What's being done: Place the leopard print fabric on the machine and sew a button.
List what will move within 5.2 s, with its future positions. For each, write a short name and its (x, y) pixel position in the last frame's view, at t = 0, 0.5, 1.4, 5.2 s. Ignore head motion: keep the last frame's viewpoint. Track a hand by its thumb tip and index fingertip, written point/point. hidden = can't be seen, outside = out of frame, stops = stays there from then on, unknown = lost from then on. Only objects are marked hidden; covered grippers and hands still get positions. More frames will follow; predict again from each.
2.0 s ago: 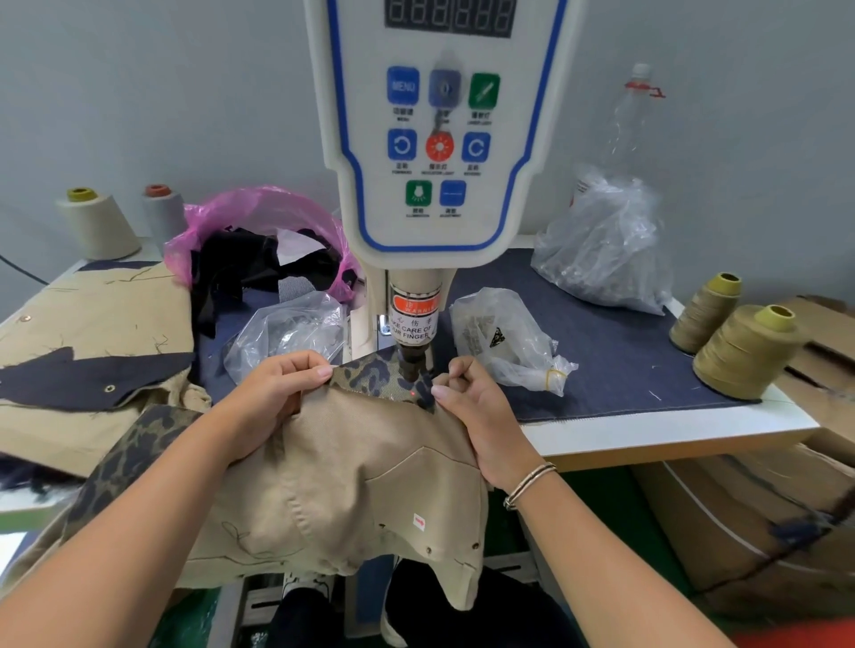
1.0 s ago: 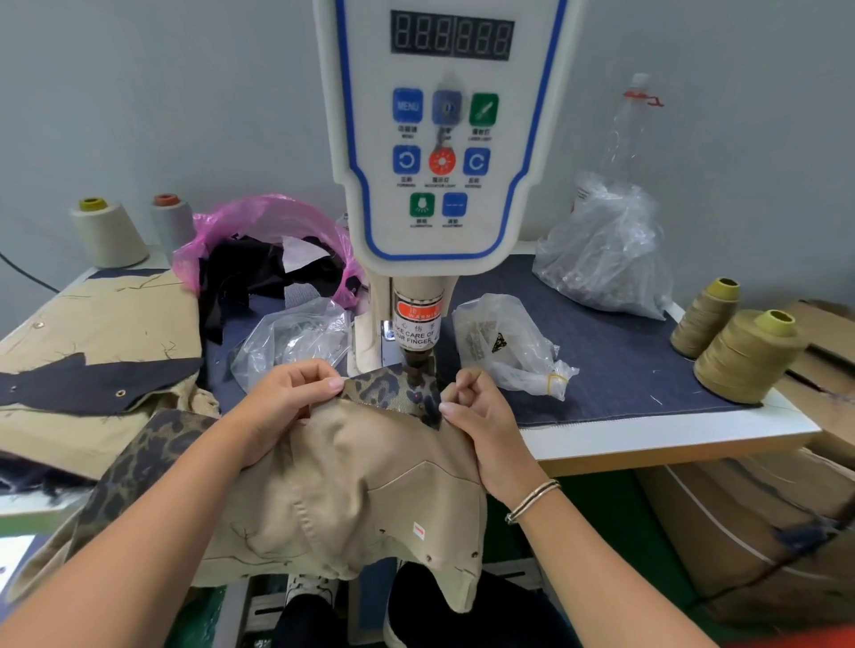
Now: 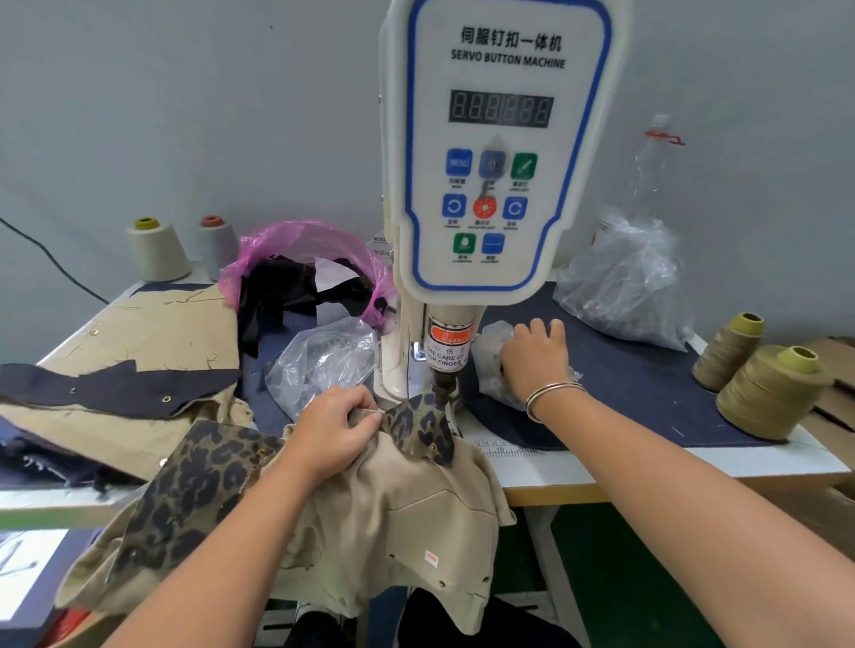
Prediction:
khaki shorts with leopard print trim: (358, 514) (357, 519) (351, 532) (275, 496)
small metal button cap: hidden (519, 361) (443, 405) hidden
left hand: (378, 414)/(372, 420) (377, 415)/(372, 421) (380, 442)/(367, 446) (376, 427)/(359, 409)
right hand: (516, 358)/(512, 354) (521, 350)/(522, 355) (439, 406)/(435, 413) (325, 365)/(320, 354)

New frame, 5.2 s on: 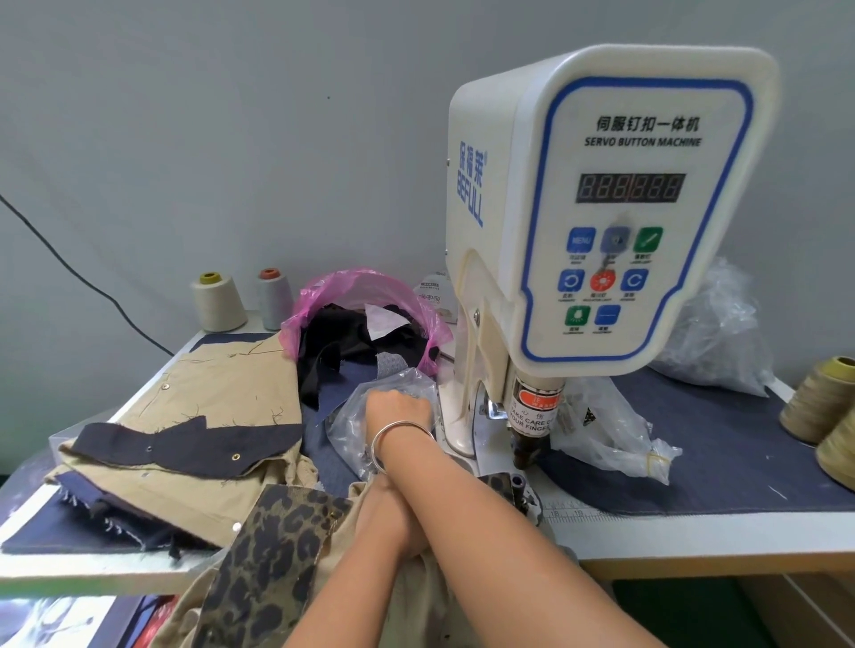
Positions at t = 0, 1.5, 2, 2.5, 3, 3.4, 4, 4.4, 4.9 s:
khaki shorts with leopard print trim: (341, 561) hidden (428, 602) (425, 599) (428, 599) (455, 594) (507, 581) (515, 585) (516, 586)
small metal button back: hidden hidden (528, 488) (515, 474) (517, 482) hidden hidden hidden hidden
right hand: (385, 417)/(377, 405) (378, 424)/(374, 409) (527, 494)/(523, 495) (515, 477)/(515, 480) (533, 497)/(532, 483) (542, 508)/(526, 532) (566, 476)/(545, 486) (565, 479)/(558, 490) (575, 468)/(556, 471)

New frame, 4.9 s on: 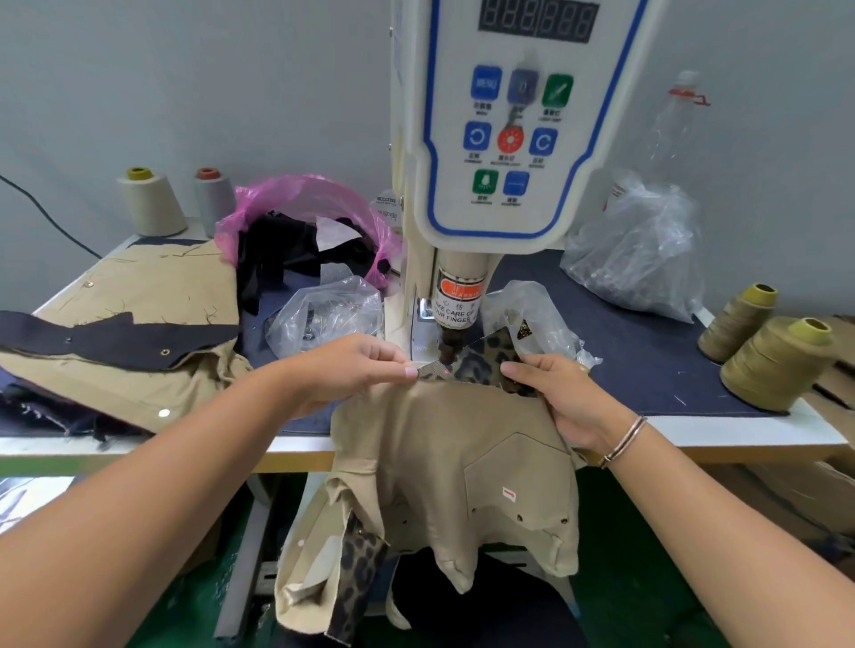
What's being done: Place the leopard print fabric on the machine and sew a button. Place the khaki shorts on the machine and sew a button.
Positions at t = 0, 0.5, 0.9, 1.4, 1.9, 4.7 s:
khaki shorts with leopard print trim: (434, 468) (431, 467) (430, 471) (421, 474) (387, 469) (81, 377)
left hand: (421, 372)/(413, 389) (416, 378)/(408, 389) (416, 383)/(406, 394) (431, 392)/(416, 413) (379, 337)/(352, 341) unknown
right hand: (500, 369)/(484, 374) (500, 374)/(487, 379) (499, 375)/(483, 380) (488, 380)/(474, 380) (421, 564)/(453, 532) (107, 270)/(99, 263)

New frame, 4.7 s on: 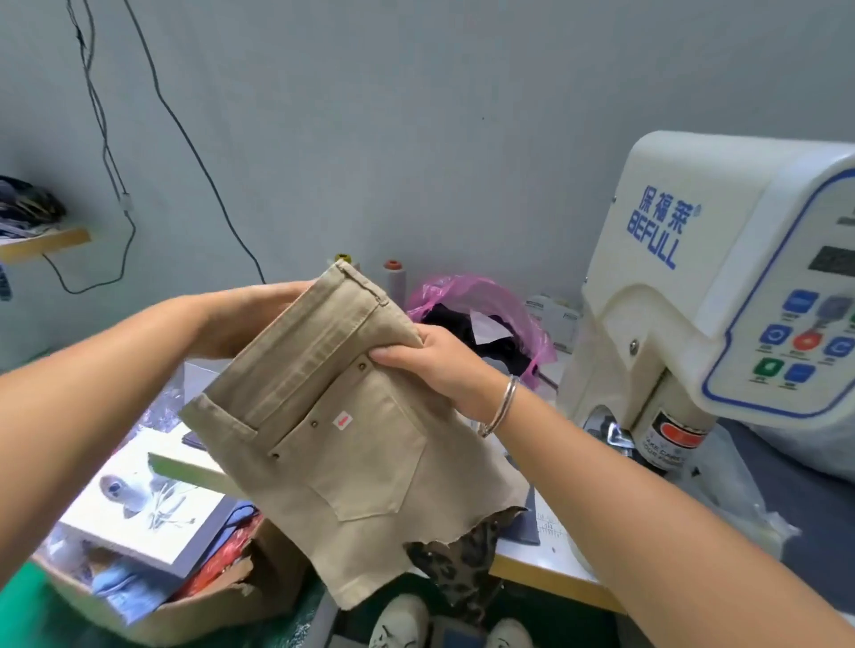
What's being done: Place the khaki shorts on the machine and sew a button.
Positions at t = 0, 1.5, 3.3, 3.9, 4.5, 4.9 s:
khaki shorts with leopard print trim: (347, 441) (283, 382) stops
khaki shorts with flap pockets: hidden hidden hidden (407, 450) (360, 416) (359, 411)

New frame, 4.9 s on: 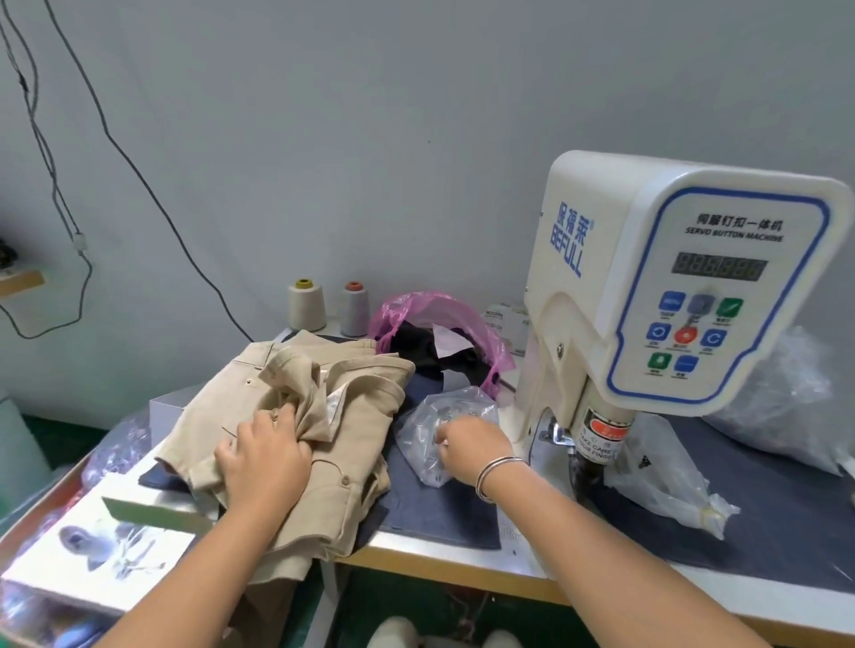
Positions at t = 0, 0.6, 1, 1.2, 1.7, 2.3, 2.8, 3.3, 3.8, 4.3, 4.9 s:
khaki shorts with flap pockets: (321, 434) (315, 450) (307, 451) (309, 448) (317, 439) (316, 439) (316, 440) (309, 443) (313, 449) (315, 437) (308, 440)
small metal button back: hidden hidden hidden (433, 433) (579, 500) (568, 497) (567, 496) (570, 503) stops
left hand: (293, 445)/(285, 417) (272, 424)/(276, 421) (278, 408)/(283, 394) (279, 410)/(284, 393) (275, 439)/(269, 429) (275, 440)/(270, 429) (277, 438)/(271, 431) (283, 416)/(280, 408) (266, 444)/(262, 405) (347, 436)/(354, 421) (322, 444)/(318, 460)
right hand: (448, 442)/(442, 442) (448, 428)/(443, 427) (440, 427)/(436, 438) (434, 432)/(434, 437) (581, 505)/(581, 506) (569, 497)/(572, 492) (573, 501)/(567, 496) (673, 459)/(668, 471) (673, 464)/(671, 453) (644, 473)/(647, 467) (645, 494)/(672, 477)

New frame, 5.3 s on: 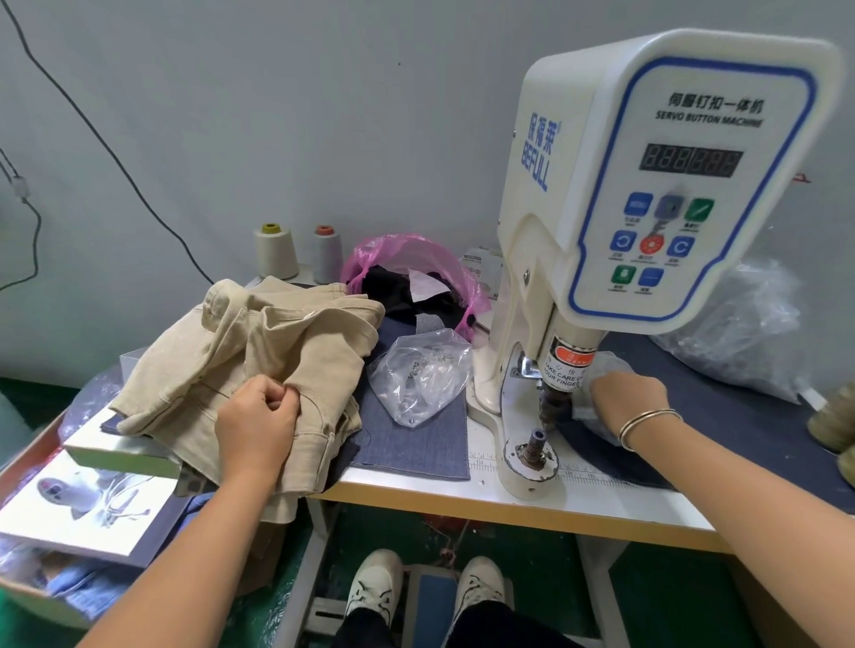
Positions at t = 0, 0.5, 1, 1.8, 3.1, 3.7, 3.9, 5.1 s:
khaki shorts with flap pockets: (274, 383) (274, 382) (272, 381) (273, 381) (275, 380) (275, 379) (274, 379) (412, 423)
small metal button cap: hidden hidden (589, 447) (584, 451) (552, 421) hidden hidden hidden
left hand: (284, 392)/(283, 408) (284, 393)/(282, 409) (283, 393)/(280, 408) (284, 392)/(279, 409) (283, 396)/(278, 412) (291, 390)/(276, 370) (284, 409)/(239, 415) (488, 286)/(519, 267)
right hand: (595, 422)/(599, 399) (616, 411)/(622, 407) (590, 447)/(585, 449) (585, 461)/(592, 464) (555, 420)/(535, 422) (602, 437)/(582, 430) (600, 437)/(582, 430) (522, 389)/(520, 402)

